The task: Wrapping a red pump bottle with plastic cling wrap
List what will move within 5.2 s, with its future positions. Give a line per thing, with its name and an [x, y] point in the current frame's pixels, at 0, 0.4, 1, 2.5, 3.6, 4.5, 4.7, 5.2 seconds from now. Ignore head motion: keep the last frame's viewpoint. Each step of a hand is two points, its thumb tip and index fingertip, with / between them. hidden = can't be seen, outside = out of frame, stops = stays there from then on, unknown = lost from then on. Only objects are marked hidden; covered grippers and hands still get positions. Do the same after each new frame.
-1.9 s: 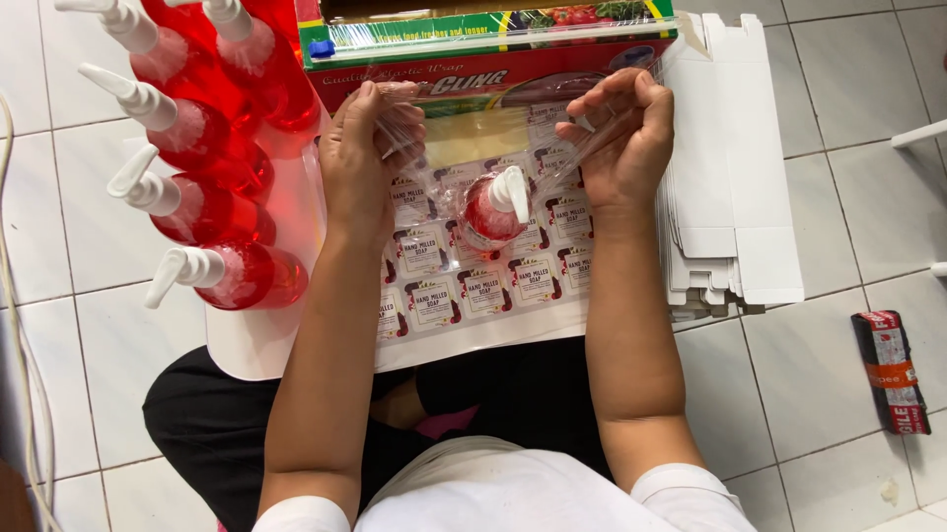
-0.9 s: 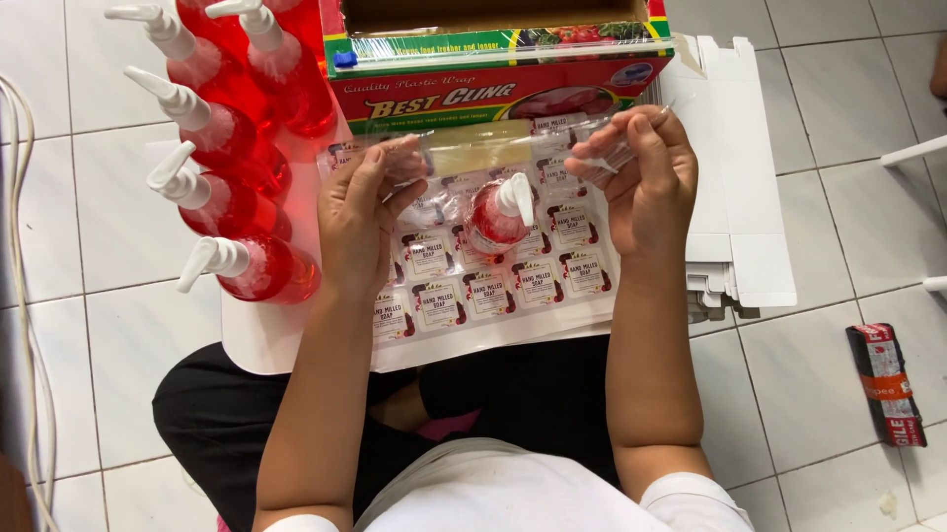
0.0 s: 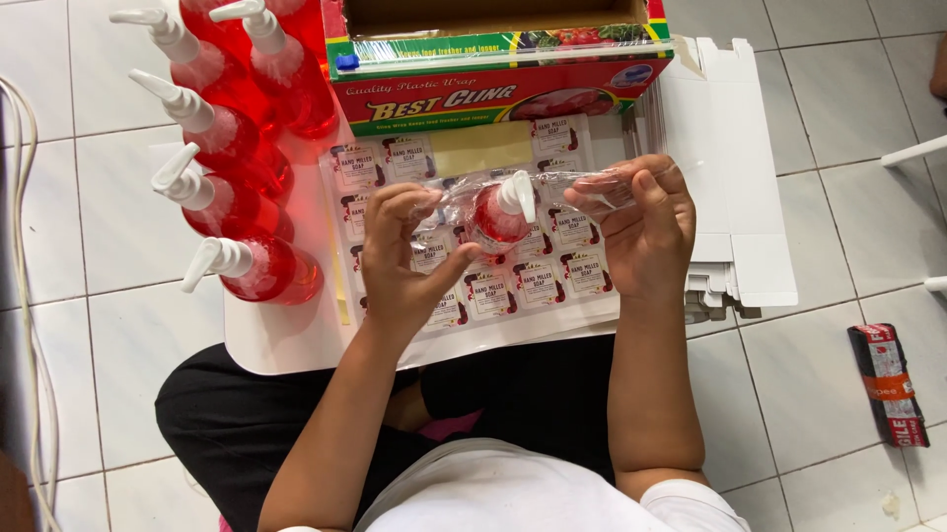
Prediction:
sheet of clear cling wrap: [506, 195] [508, 184] [519, 169] [534, 167] [524, 190] [509, 207] [504, 211] [480, 216]
left hand: [484, 244]/[438, 195] [480, 197]/[441, 149] [465, 143]/[463, 145] [493, 150]/[495, 150] [484, 165]/[488, 160] [481, 189]/[488, 185] [486, 225]/[488, 191] [489, 266]/[513, 257]
right hand: [647, 173]/[632, 177] [598, 175]/[627, 150] [620, 128]/[627, 134] [610, 112]/[624, 105] [533, 274]/[551, 151] [513, 205]/[520, 175] stops

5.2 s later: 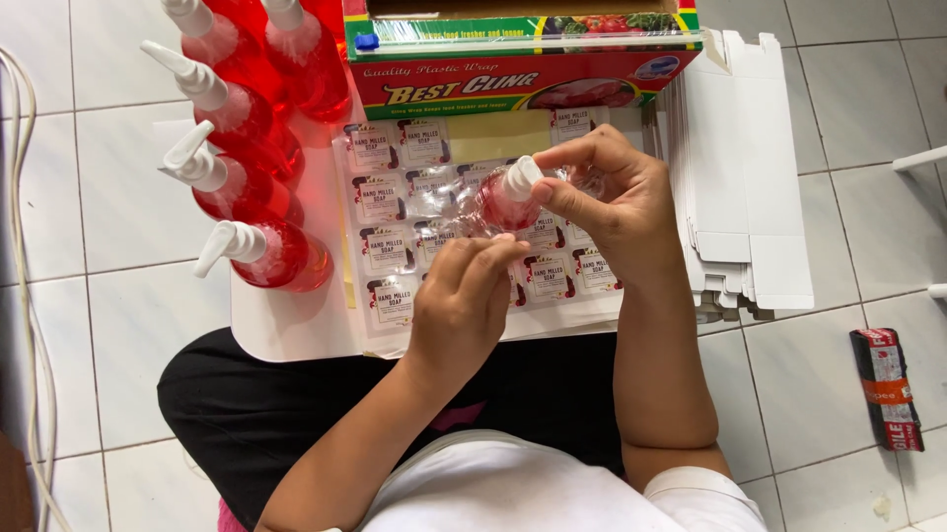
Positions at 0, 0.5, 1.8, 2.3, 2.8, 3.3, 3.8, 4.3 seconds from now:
sheet of clear cling wrap: [496, 204] [492, 210] [477, 212] [485, 214] [489, 214] stops
left hand: [503, 256]/[529, 248] [533, 278]/[563, 259] [444, 245]/[450, 251] [490, 258]/[492, 265] [510, 279]/[510, 249] [488, 251]/[483, 245] [498, 266]/[497, 260] [505, 247]/[466, 207]
right hand: [534, 190]/[541, 162] [540, 184]/[524, 167] [506, 196]/[518, 167] stops

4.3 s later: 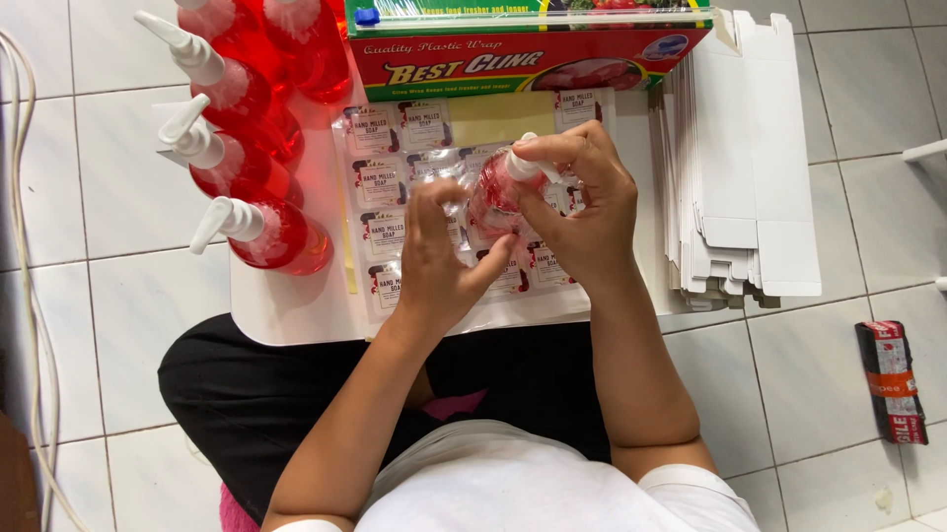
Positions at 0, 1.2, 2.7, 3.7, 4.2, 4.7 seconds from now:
sheet of clear cling wrap: [496, 204] [550, 163] [551, 199] [505, 217] [494, 210] [493, 204]
left hand: [508, 235]/[468, 193] [526, 218]/[515, 124] [521, 218]/[503, 130] [510, 244]/[502, 216] [435, 208]/[451, 211] [497, 234]/[466, 210]
right hand: [512, 180]/[517, 151] [566, 152]/[571, 145] [590, 216]/[573, 216] [499, 247]/[507, 198] [514, 237]/[534, 230] [517, 232]/[518, 239]

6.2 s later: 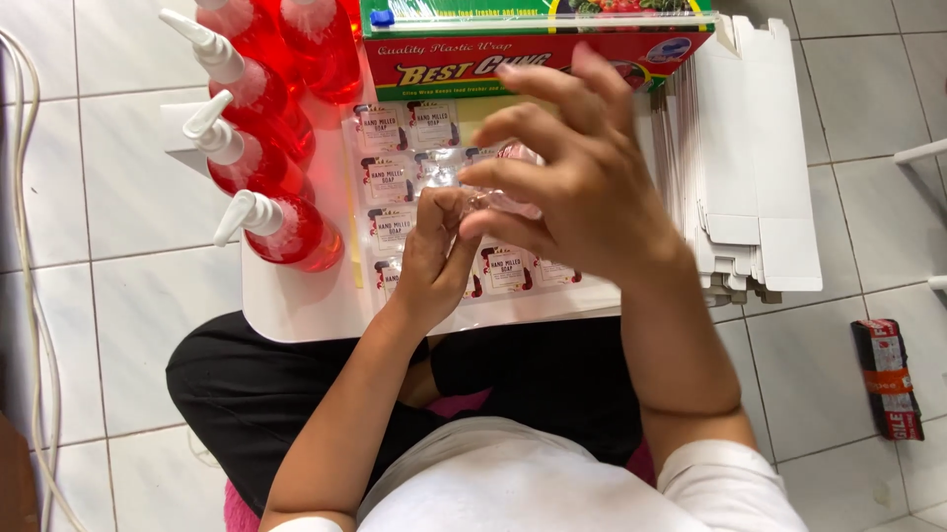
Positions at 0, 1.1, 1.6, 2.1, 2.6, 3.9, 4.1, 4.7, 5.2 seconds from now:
sheet of clear cling wrap: [482, 198] [480, 221] [477, 217] [476, 213] [471, 202] [503, 173] [502, 172] [500, 181] [487, 204]
left hand: [477, 223]/[470, 213] [507, 241]/[498, 236] [488, 246]/[490, 214] [485, 242]/[476, 210] [481, 234]/[465, 210] [495, 242]/[493, 236] [483, 226]/[476, 222] [477, 229]/[460, 228] [484, 224]/[464, 202]
right hand: [448, 223]/[468, 175] [457, 195]/[457, 194] [464, 198]/[455, 194] [458, 195]/[451, 191] [459, 184]/[447, 175] [470, 112]/[471, 107] [474, 109]/[476, 102] [488, 156]/[488, 143] [452, 141]/[447, 137]

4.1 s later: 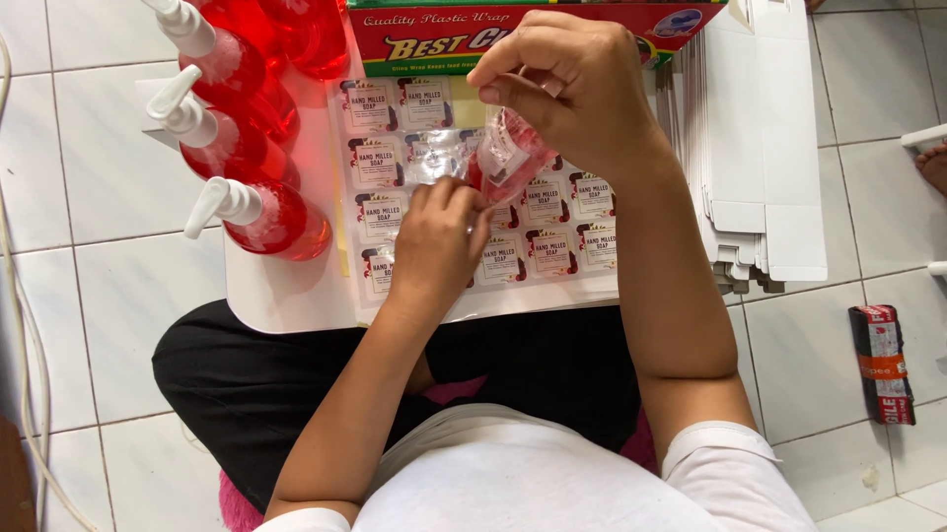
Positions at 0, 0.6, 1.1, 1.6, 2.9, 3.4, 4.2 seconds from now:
red pump bottle: [509, 158] [509, 158] [509, 158] [509, 158] [516, 171] [520, 172] [526, 175]
sheet of clear cling wrap: [503, 155] [501, 165] [487, 189] [487, 186] [495, 173] [501, 181] [506, 186]
left hand: [483, 212]/[476, 207] [476, 215]/[459, 214] [484, 210]/[463, 186] [458, 175]/[458, 172] [461, 133]/[465, 130] [482, 142]/[475, 131] [470, 172]/[492, 142]
right hand: [475, 87]/[477, 78] [489, 138]/[490, 124] [450, 122]/[445, 117] [443, 141]/[445, 105] [533, 206]/[510, 144] [529, 204]/[509, 141] [564, 173]/[520, 143]

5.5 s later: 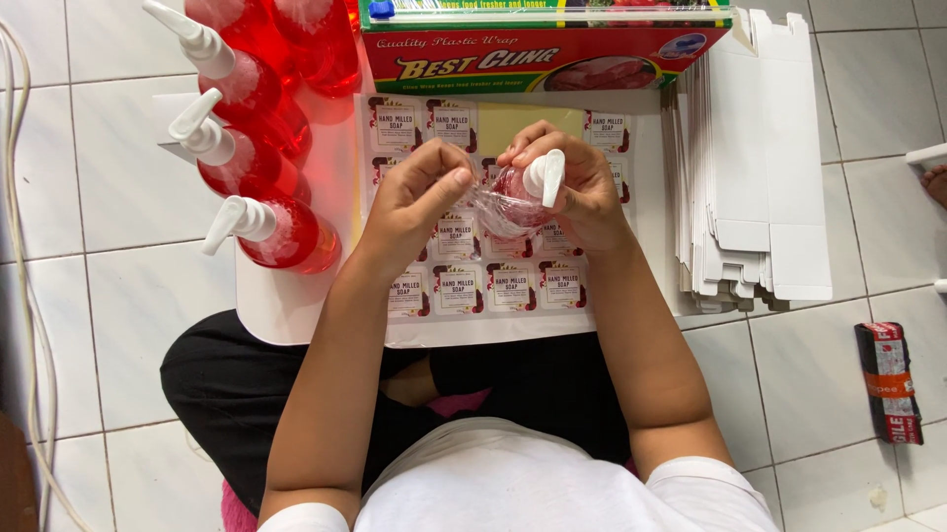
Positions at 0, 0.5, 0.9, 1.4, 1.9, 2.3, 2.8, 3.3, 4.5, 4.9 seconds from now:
red pump bottle: [522, 197] [523, 199] [525, 197] [524, 197] [525, 189] [529, 181] [536, 178] [547, 167] [564, 149] [562, 152]
sheet of clear cling wrap: [499, 202] [506, 204] [512, 205] [511, 206] [507, 201] [510, 196] [518, 192] [527, 182] [544, 173] [542, 172]
left hand: [464, 178]/[469, 191] [485, 138]/[493, 151] [505, 136]/[515, 151] [502, 132]/[493, 131] [466, 218]/[479, 187] [473, 212]/[474, 210] [474, 210]/[477, 214] [481, 212]/[486, 214] [520, 236]/[513, 225] [498, 224]/[496, 202]
right hand: [560, 204]/[517, 165] [557, 206]/[520, 168] [558, 204]/[523, 168] [554, 205]/[521, 174] [563, 183]/[535, 150] [573, 176]/[545, 141] [595, 167]/[555, 134] [606, 163]/[575, 117] [634, 130]/[611, 96] [636, 134]/[607, 99]

